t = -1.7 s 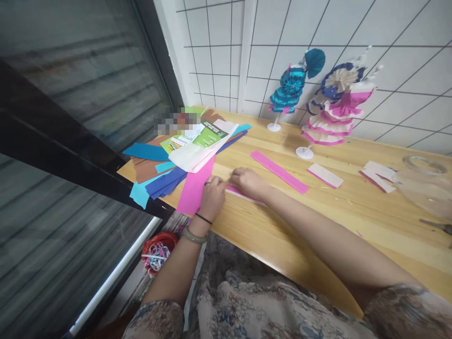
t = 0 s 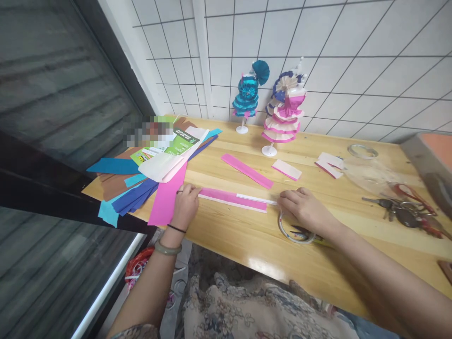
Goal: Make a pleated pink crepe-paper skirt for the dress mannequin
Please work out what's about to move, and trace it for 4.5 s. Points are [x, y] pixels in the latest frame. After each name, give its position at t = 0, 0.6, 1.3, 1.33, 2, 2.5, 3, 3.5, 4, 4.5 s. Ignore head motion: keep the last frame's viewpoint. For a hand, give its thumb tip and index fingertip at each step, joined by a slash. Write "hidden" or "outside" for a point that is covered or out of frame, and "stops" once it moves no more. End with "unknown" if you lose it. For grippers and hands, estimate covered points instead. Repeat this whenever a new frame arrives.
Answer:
pink crepe-paper strip with pale edge: [247, 170] [247, 170] [247, 170] [247, 170] [247, 170] [247, 170] [244, 168] [252, 171] [241, 181] [229, 181]
thin white tape backing strip: [256, 199] [282, 205] [312, 211] [312, 211] [316, 206] [320, 201] [328, 200] stops
left hand: [196, 194]/[203, 190] [196, 193]/[202, 189] [196, 193]/[202, 189] [196, 193]/[202, 189] [193, 191]/[198, 188] [199, 177]/[194, 166] [213, 170]/[214, 165] [243, 168]/[247, 166] [222, 179]/[224, 172] [212, 183]/[214, 176]
right hand: [283, 206]/[281, 207] [321, 215]/[316, 213] [367, 225]/[365, 222] [368, 225]/[365, 222] unknown

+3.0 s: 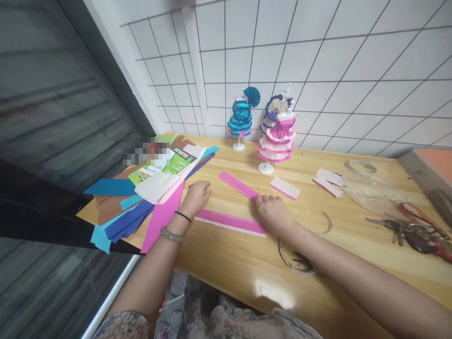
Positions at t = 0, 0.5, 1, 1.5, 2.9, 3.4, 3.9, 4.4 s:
pink crepe-paper strip with pale edge: [242, 187] [249, 190] [238, 202] [227, 201] [233, 208] stops
left hand: [210, 190]/[211, 184] [239, 188]/[244, 186] [218, 200]/[220, 192] [208, 204]/[211, 196] [205, 201]/[201, 196] [206, 205]/[207, 198] stops
right hand: [262, 204]/[260, 206] [269, 189]/[268, 192] [268, 204]/[269, 204] [268, 207]/[266, 204] [263, 211]/[264, 213] [259, 213]/[261, 211] [258, 217]/[260, 214] [258, 218]/[259, 214]

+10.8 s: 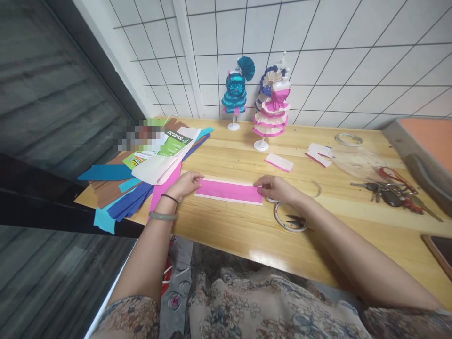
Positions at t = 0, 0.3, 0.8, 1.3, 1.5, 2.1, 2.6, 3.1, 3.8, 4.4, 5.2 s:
left hand: [203, 185]/[205, 178] [205, 182]/[203, 172] [224, 207]/[217, 188] [218, 205]/[211, 186] [218, 204]/[211, 186] [216, 203]/[207, 185] [216, 201]/[207, 181] [269, 220]/[259, 194] [222, 205]/[211, 186] [232, 193]/[227, 178] [232, 189]/[229, 187]
right hand: [259, 191]/[255, 189] [260, 189]/[251, 183] [243, 210]/[235, 196] [244, 209]/[240, 195] [246, 208]/[242, 195] [255, 210]/[250, 197] [290, 207]/[282, 195] [299, 217]/[290, 212] [289, 222]/[282, 217] [283, 226]/[286, 226] [289, 218]/[292, 221]

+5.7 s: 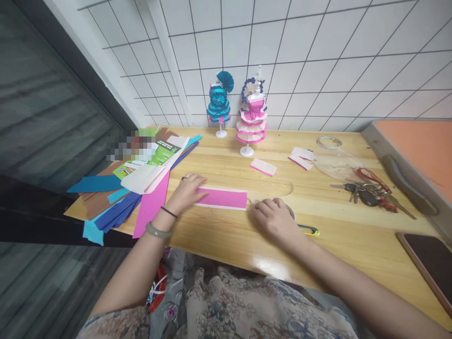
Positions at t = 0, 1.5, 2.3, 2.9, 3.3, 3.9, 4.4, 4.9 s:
left hand: [208, 193]/[208, 182] [205, 199]/[210, 196] [184, 195]/[186, 197] [183, 194]/[185, 192] [181, 194]/[184, 186] [188, 188]/[184, 185] [188, 195]/[181, 183] [193, 197]/[185, 180]
right hand: [255, 215]/[254, 215] [245, 199]/[245, 201] [245, 203]/[246, 203] [246, 202]/[245, 201] [247, 203]/[246, 202] [247, 204]/[245, 202] [264, 216]/[268, 216] [268, 212]/[268, 212]

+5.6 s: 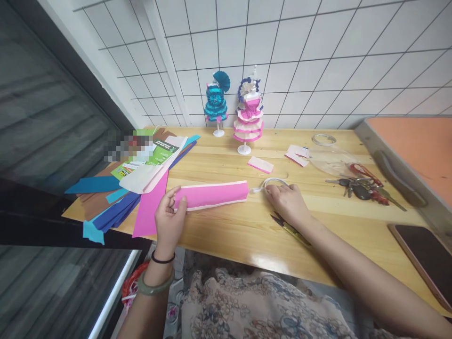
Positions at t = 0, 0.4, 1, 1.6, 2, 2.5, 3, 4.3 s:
yellow and black thread snips: [290, 229] [290, 229] [287, 225] [278, 227] [269, 213] [265, 206] [261, 203] [258, 201]
left hand: [187, 199]/[180, 187] [187, 205]/[182, 195] [192, 205]/[189, 198] [189, 198]/[187, 191] [192, 193]/[189, 187] [191, 193]/[189, 189] [191, 195]/[188, 192] [185, 198]/[182, 193]

